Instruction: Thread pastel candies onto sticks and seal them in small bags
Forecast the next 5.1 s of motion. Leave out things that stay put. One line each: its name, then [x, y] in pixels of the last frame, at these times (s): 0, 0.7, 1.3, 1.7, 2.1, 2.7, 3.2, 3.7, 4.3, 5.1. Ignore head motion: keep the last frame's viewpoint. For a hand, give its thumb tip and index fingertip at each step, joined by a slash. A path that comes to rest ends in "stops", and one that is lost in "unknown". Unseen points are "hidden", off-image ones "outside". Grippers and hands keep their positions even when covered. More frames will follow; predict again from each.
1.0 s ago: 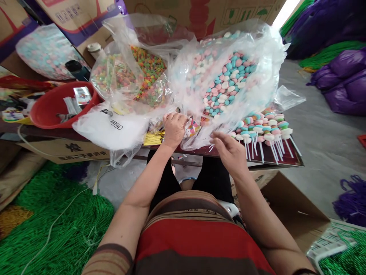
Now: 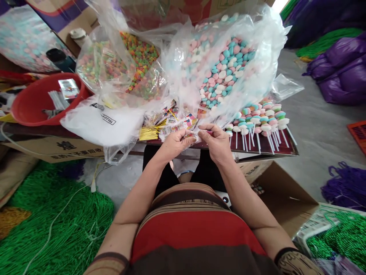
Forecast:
left hand: [198, 136]/[189, 141] [195, 137]/[191, 143] [198, 143]/[191, 148] [196, 141]/[194, 143] [186, 134]/[184, 137] [185, 136]/[183, 138] [186, 135]/[183, 138] [185, 135]/[182, 138] [181, 134]/[179, 137] [182, 135]/[181, 136]
right hand: [197, 130]/[198, 128] [204, 131]/[203, 122] [202, 134]/[201, 124] [207, 130]/[198, 125] [266, 111]/[259, 106] [259, 106]/[250, 104] [246, 113]/[241, 115] [222, 114]/[228, 116] [225, 120]/[220, 120] [246, 111]/[240, 100]

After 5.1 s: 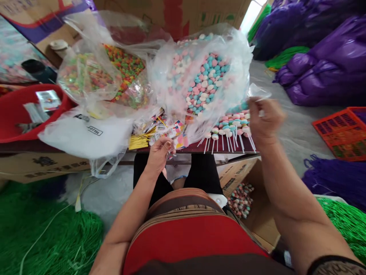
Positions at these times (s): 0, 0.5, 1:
pastel candy skewer on white stick: [244, 105] [226, 133] [219, 136]
right hand: [227, 117]/[220, 107] [250, 126]/[248, 122] [239, 131]/[239, 131]

